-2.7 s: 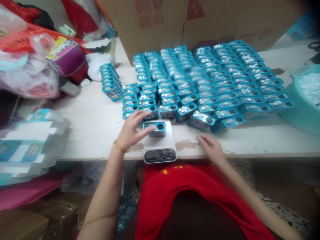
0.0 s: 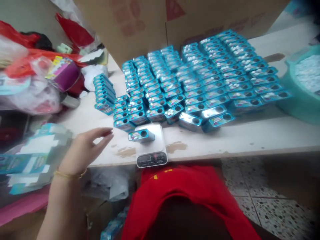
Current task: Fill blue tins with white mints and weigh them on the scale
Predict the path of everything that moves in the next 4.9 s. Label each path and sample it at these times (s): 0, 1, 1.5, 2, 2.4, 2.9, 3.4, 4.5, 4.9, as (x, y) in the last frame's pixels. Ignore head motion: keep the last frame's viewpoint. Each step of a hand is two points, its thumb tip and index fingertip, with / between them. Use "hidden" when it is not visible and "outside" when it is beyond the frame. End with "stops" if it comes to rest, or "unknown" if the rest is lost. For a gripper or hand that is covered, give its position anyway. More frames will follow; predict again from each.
handful of white mints: hidden hidden hidden hidden (170, 142) (159, 156) (150, 156) (167, 157) (161, 157)
left hand: (113, 136)/(113, 132) (127, 146)/(127, 138) (118, 151)/(120, 147) (118, 152)/(120, 148) (119, 150)/(119, 144) (130, 146)/(134, 137) (129, 142)/(132, 143) (135, 136)/(135, 137) (144, 146)/(146, 137)

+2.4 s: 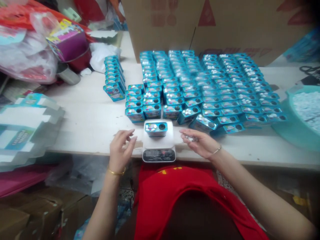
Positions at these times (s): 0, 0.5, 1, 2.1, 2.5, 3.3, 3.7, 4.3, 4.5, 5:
blue mint tin: (157, 129) (157, 129) (157, 129) (158, 128) (166, 131) (159, 127) (141, 115) (113, 93) stops
blue mint tin: (135, 87) (135, 87) (135, 87) (135, 87) (135, 87) (135, 87) (135, 87) (135, 87) (135, 87) (133, 75)
handful of white mints: (191, 139) (175, 150) (166, 149) (184, 153) (179, 152) (194, 152) stops
left hand: (136, 138)/(136, 131) (151, 135)/(156, 126) (153, 130)/(154, 132) (157, 126)/(155, 127) (174, 136)/(177, 128) (150, 121)/(150, 117) (138, 119)/(138, 107) (116, 94)/(113, 88) (127, 84)/(127, 80) (130, 72)/(128, 75)
right hand: (184, 132)/(182, 131) (171, 143)/(167, 144) (161, 139)/(156, 143) (177, 143)/(174, 144) (175, 138)/(170, 145) (190, 141)/(188, 145) (189, 143)/(187, 147) stops

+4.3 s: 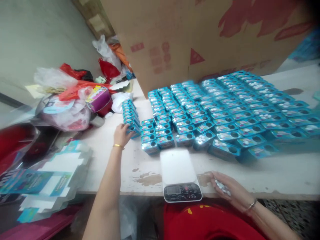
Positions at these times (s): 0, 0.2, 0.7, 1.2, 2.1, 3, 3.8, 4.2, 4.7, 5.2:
blue mint tin: (147, 122) (147, 122) (146, 115) (184, 163) (180, 164) (181, 164) (175, 160) stops
handful of white mints: (222, 188) (222, 187) (223, 187) (226, 189) (224, 181) (196, 177) (213, 178) (223, 186) (223, 185) (217, 184)
left hand: (134, 131)/(131, 126) (142, 122)/(141, 118) (144, 114)/(142, 116) (181, 157)/(178, 161) (151, 176)/(150, 172) (179, 170)/(188, 166) (178, 167)/(169, 153) (230, 205)/(231, 199) (228, 199)/(228, 199) (220, 193)/(220, 195)
right hand: (213, 174)/(211, 178) (212, 173)/(210, 178) (213, 173)/(211, 179) (215, 175)/(214, 181) (211, 171)/(208, 171) (190, 159)/(189, 164) (206, 169)/(204, 169) (219, 177)/(213, 172) (218, 178)/(213, 175) (211, 176)/(204, 171)

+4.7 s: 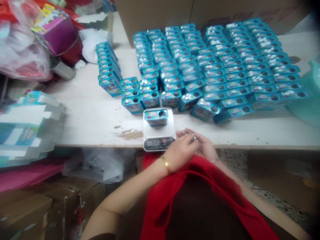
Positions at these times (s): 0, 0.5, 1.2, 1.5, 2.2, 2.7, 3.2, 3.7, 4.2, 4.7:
blue mint tin: (157, 117) (157, 117) (158, 115) (99, 89) hidden hidden (112, 89) stops
blue mint tin: (130, 81) (130, 81) (130, 81) (130, 81) (128, 80) (130, 71) (160, 116) (156, 116) stops
handful of white mints: (194, 137) (189, 136) (192, 132) (192, 138) (192, 138) (192, 138) (197, 142) (198, 148) (194, 145) (187, 138)
left hand: (195, 146)/(195, 147) (189, 142)/(189, 144) (164, 120)/(163, 108) (100, 92)/(92, 79) (128, 79)/(129, 76) (121, 65)/(121, 68) (160, 109)/(162, 109) (195, 147)/(197, 144) (190, 141)/(194, 141) (163, 111)/(166, 112)
right hand: (191, 133)/(187, 130) (185, 130)/(181, 126) (191, 127)/(189, 123) (190, 133)/(188, 129) (188, 132)/(186, 130) (189, 132)/(186, 130) (194, 135)/(190, 132) (191, 135)/(187, 133) (188, 135)/(187, 131) (185, 131)/(180, 128)

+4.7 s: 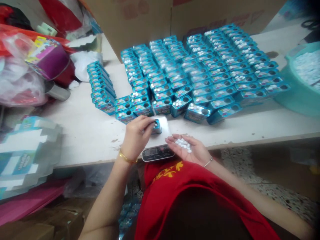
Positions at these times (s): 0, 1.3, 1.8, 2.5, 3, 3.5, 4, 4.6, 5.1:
handful of white mints: (183, 144) (186, 144) (182, 145) (183, 140) (196, 144) (193, 146) (171, 134) (176, 128) (179, 123)
left hand: (154, 123)/(158, 122) (139, 132)/(136, 123) (175, 145)/(181, 143) (154, 127)/(156, 124) (122, 131)/(123, 128) (125, 132)/(126, 130) (126, 131)/(128, 129) (122, 134)/(124, 133) (122, 137)/(124, 136)
right hand: (180, 138)/(175, 135) (182, 137)/(176, 134) (178, 137)/(170, 130) (180, 132)/(172, 128) (191, 136)/(188, 135) (186, 138)/(183, 135) (157, 123)/(150, 122) (143, 122)/(144, 113) (171, 116)/(169, 118)

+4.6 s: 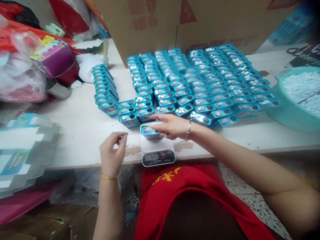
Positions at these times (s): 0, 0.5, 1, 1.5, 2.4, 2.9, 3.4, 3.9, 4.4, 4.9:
blue mint tin: (152, 131) (152, 131) (152, 131) (152, 131) (114, 124) (109, 114) stops
blue mint tin: (127, 104) (127, 104) (127, 104) (127, 104) (127, 104) (127, 104) (125, 101) (158, 132) (152, 133) (152, 133)
handful of white mints: (180, 134) (183, 130) (186, 141) (190, 146) (196, 153) (195, 153) (194, 153) (195, 153) (187, 143) (178, 130)
left hand: (126, 137)/(128, 136) (125, 140)/(127, 139) (128, 141)/(129, 140) (130, 140)/(131, 139) (118, 129)/(113, 118) (104, 110)/(101, 105) (122, 98)/(124, 99) (152, 127)/(150, 131) (126, 128)/(124, 124) (128, 148)/(128, 145)
right hand: (149, 127)/(148, 118) (176, 123)/(173, 124) (173, 130)/(172, 134) (160, 121)/(158, 122) (188, 144)/(186, 150) (187, 143)/(186, 150) (188, 143)/(186, 150) (189, 146)/(189, 145) (189, 150)/(189, 149) (168, 135)/(168, 132)

